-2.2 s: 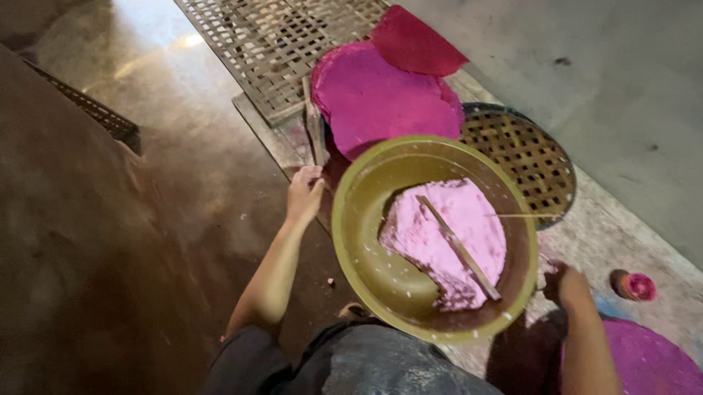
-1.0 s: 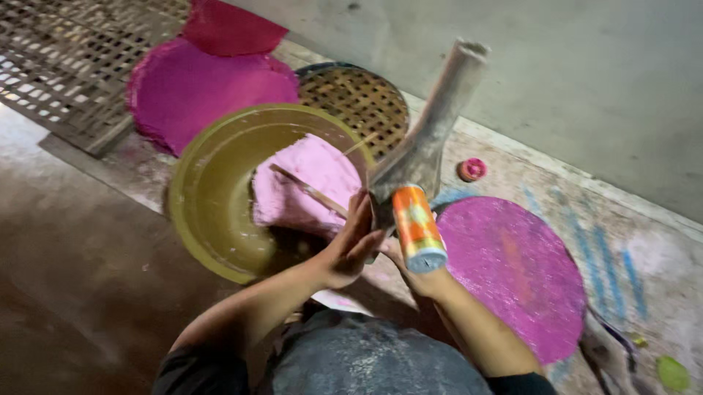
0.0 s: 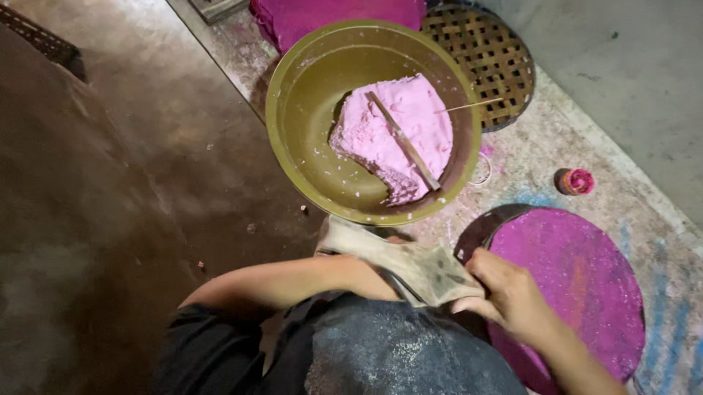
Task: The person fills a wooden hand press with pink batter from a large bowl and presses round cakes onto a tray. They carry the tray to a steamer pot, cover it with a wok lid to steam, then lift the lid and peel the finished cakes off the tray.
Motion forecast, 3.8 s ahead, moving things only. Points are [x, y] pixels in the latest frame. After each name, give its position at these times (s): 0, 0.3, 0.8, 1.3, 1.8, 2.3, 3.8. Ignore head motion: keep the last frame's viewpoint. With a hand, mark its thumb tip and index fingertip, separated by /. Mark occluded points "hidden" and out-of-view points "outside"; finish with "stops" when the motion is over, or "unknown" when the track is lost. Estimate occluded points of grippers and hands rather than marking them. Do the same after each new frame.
wooden hand press with orange barrel: [406, 269] [336, 130] [306, 149] [321, 145] [305, 135] [301, 136] [360, 112]
flat wooden spatula stick: [403, 140] [403, 140] [403, 140] [403, 140] [417, 159] [408, 164] [429, 143]
left hand: [418, 292]/[431, 280] [307, 165]/[328, 153] [254, 152]/[320, 168] [325, 191]/[332, 170] [328, 154]/[329, 142] [329, 153]/[323, 137] [371, 144]/[371, 115]
right hand: [455, 306]/[473, 277] [522, 218]/[540, 186] [439, 125]/[420, 125] [429, 152]/[447, 113] [422, 170]/[438, 162] [450, 179]/[424, 169] [464, 174]/[462, 162]

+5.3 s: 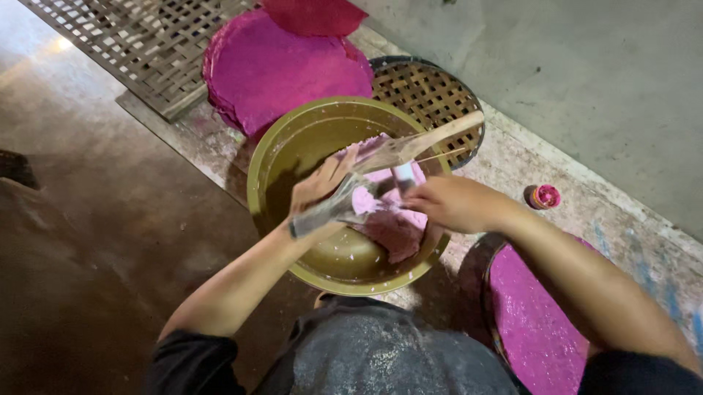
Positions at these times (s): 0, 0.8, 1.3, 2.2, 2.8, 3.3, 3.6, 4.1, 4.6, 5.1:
wooden hand press with orange barrel: [368, 181] [374, 185] [508, 277] [640, 353] [589, 326] [530, 305] [571, 285] [553, 357] [549, 320] [568, 326]
flat wooden spatula stick: [395, 205] [358, 169] stops
left hand: [356, 190]/[353, 150] [361, 224]/[369, 208] [479, 295]/[484, 274] [579, 372]/[616, 310] [530, 348]/[514, 330] [328, 380]/[317, 379] [349, 386]/[339, 384] [520, 236]/[594, 238] [501, 228]/[513, 231] [510, 219]/[522, 231]
right hand: [408, 208]/[411, 210] [452, 168]/[453, 118] [580, 297]/[608, 254] outside/[596, 378] [657, 390]/[549, 366] [600, 379]/[495, 316] [628, 367]/[535, 293] outside/[557, 387] [586, 368]/outside [613, 376]/outside

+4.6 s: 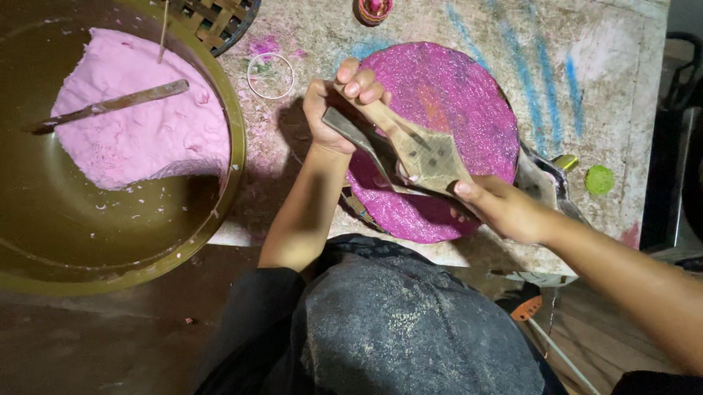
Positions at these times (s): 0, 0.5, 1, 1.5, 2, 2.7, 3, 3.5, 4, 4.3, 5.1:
wooden hand press with orange barrel: [417, 159] [427, 162] [431, 170] [452, 151] [421, 139] [393, 94] [421, 73] [413, 75] [419, 78] [396, 117] [419, 51]
left hand: [330, 86]/[341, 83] [325, 72]/[339, 83] [319, 72]/[339, 81] [372, 146]/[385, 130] [304, 44]/[359, 36] [272, 9]/[303, 23] outside/[321, 1] outside outside/[333, 0] [287, 32]/[312, 42] [375, 78]/[384, 64]
right hand: [464, 185]/[458, 213] [477, 187]/[474, 207] [484, 193]/[479, 217] [500, 186]/[477, 200] [474, 145]/[452, 178] [443, 112]/[444, 145] [467, 96]/[471, 123] [460, 95]/[466, 125] [464, 97]/[467, 127] [446, 131]/[447, 165] [458, 73]/[462, 103]

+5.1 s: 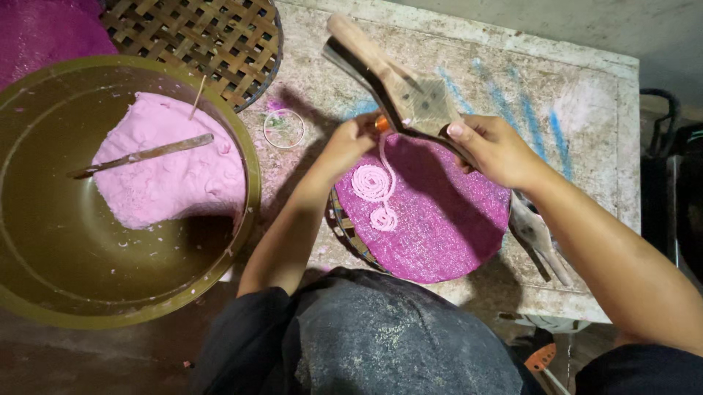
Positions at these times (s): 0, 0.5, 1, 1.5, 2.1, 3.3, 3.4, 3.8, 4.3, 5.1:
wooden hand press with orange barrel: [415, 108] [460, 86] [500, 136] [541, 181] [539, 185] [513, 179] [517, 184] [539, 201] [541, 193] [507, 143]
piped pink dough spirals: [376, 194] [376, 194] [373, 191] [372, 191] [372, 191] [381, 201] [381, 203] [381, 203] [396, 209] hidden
left hand: [377, 128]/[385, 116] [350, 118]/[355, 105] [376, 146]/[384, 133] [378, 150]/[383, 138] [355, 151]/[356, 140] [396, 165]/[401, 141] [396, 179]/[401, 151] [372, 203]/[373, 172] [395, 211]/[400, 187] [230, 172]/[203, 132]
right hand: [451, 127]/[456, 151] [499, 116]/[483, 142] [536, 179]/[488, 172] [567, 227]/[520, 204] [563, 228]/[517, 206] [538, 221]/[492, 202] [540, 229]/[498, 207] [556, 243]/[512, 224] [558, 239]/[524, 207] [529, 184]/[494, 163]

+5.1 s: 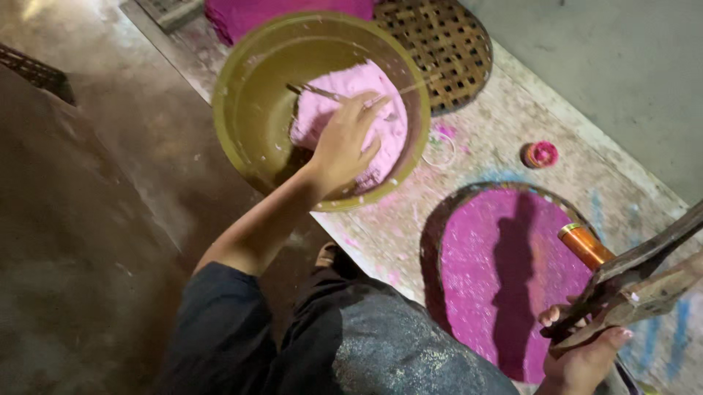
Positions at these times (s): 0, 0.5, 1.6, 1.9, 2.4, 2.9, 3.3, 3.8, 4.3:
wooden hand press with orange barrel: [626, 287] [577, 235] [506, 263] [490, 244] [505, 257] [509, 261] [493, 235] [517, 227] [530, 272]
left hand: [379, 149]/[385, 110] [357, 175]/[361, 135] [471, 150]/[491, 179] [461, 150]/[468, 178] [463, 152]/[473, 179] [473, 155]/[480, 182] [465, 133]/[472, 161] [486, 129]/[491, 155] [499, 170]/[503, 193]
right hand: [630, 338]/[597, 299] [582, 288]/[537, 257] [542, 297]/[515, 321] [516, 281]/[510, 294] [533, 288]/[526, 303] [542, 295]/[532, 315] [523, 273]/[514, 288] [541, 263]/[536, 277] [555, 310]/[548, 329]

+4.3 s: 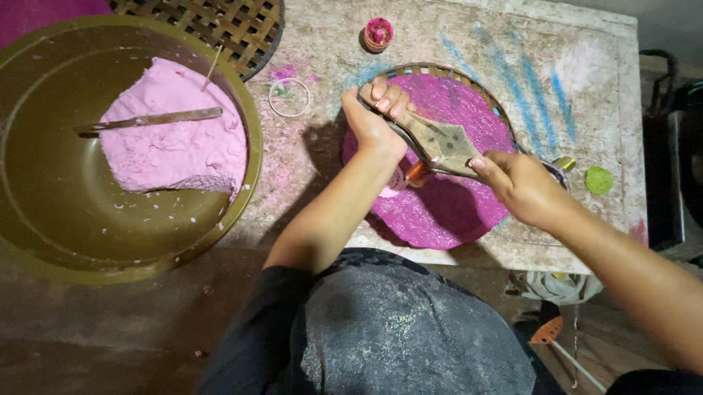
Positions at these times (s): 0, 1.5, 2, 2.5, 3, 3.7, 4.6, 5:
wooden hand press with orange barrel: [439, 148] [531, 181] [523, 182] [361, 80] [323, 22] [312, 34] stops
pale wooden hand press with gold barrel: [551, 176] [551, 176] [551, 176] [551, 176] [551, 176] [551, 176] [527, 118] [531, 166]
small pink dough coil: [392, 184] [381, 177] [384, 185] [250, 198] [178, 204] hidden hidden hidden
left hand: [356, 80]/[374, 98] [365, 157]/[382, 141] [378, 200]/[391, 164] [267, 183]/[262, 164] [158, 191]/[174, 167] [219, 137]/[188, 91] [335, 123]/[335, 95] [284, 124]/[284, 120]
right hand: [476, 164]/[481, 179] [554, 225]/[505, 226] [544, 221]/[502, 221] [379, 119]/[376, 127] [304, 50]/[329, 41] [566, 160]/[590, 149] [554, 164]/[524, 180] [551, 216]/[508, 195]

